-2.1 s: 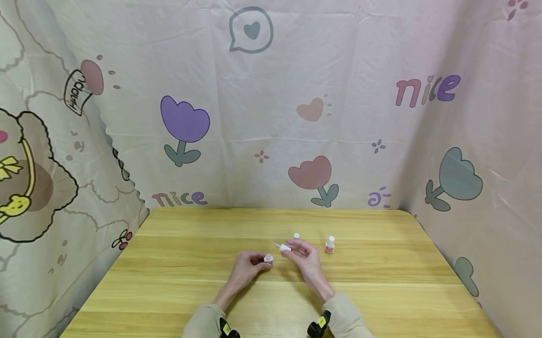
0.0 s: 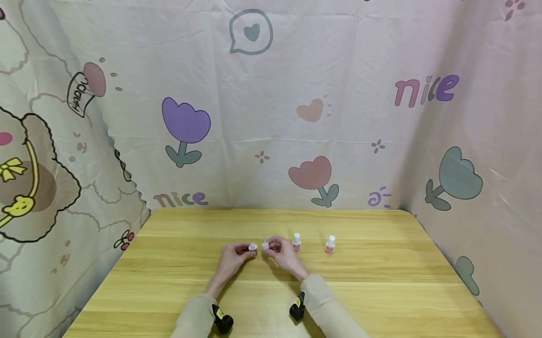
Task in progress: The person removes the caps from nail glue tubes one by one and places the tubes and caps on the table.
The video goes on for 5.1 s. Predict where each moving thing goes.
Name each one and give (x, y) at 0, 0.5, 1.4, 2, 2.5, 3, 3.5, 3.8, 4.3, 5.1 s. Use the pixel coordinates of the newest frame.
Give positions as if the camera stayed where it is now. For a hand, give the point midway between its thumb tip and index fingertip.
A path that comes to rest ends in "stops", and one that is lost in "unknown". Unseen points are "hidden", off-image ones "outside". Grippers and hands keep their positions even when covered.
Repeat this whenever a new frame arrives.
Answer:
left hand: (250, 253) (249, 250) (248, 249) (244, 248) (238, 250) (264, 258) (282, 248) (289, 244) (297, 247) (296, 251)
right hand: (259, 251) (256, 249) (256, 250) (260, 251) (279, 263) (306, 261) (315, 261) stops

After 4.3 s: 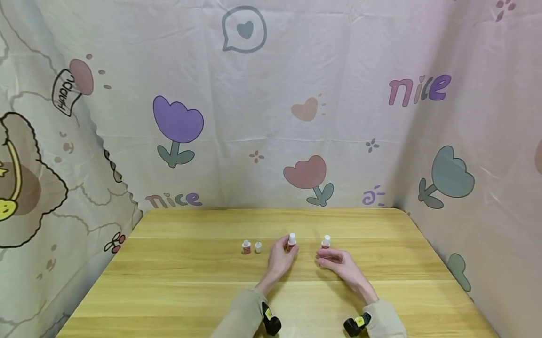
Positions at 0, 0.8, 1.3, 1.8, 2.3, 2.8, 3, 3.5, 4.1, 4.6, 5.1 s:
small nail glue bottle with pink label: (291, 244) (290, 248) (284, 254) (281, 259) stops
white glue cap with brush: (292, 237) (290, 242) (284, 247) (281, 252) stops
left hand: (293, 247) (291, 252) (285, 258) (280, 264) stops
right hand: (314, 261) (313, 260) (307, 261) (298, 259) (290, 255) (282, 255) (280, 255) (276, 257) stops

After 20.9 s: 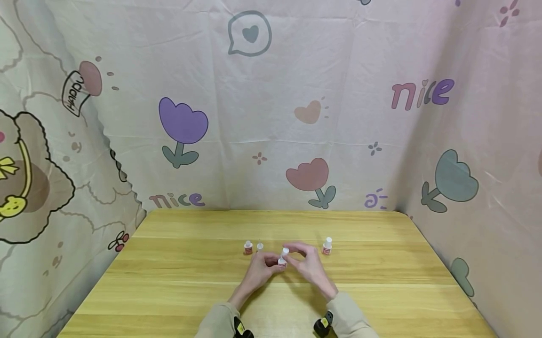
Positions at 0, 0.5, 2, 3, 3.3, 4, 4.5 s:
white glue cap with brush: (285, 252) (286, 252) (300, 247) (299, 249) (299, 250) (298, 253) (294, 256)
right hand: (278, 254) (279, 255) (296, 249) (295, 254) (294, 254) (293, 258) (289, 262)

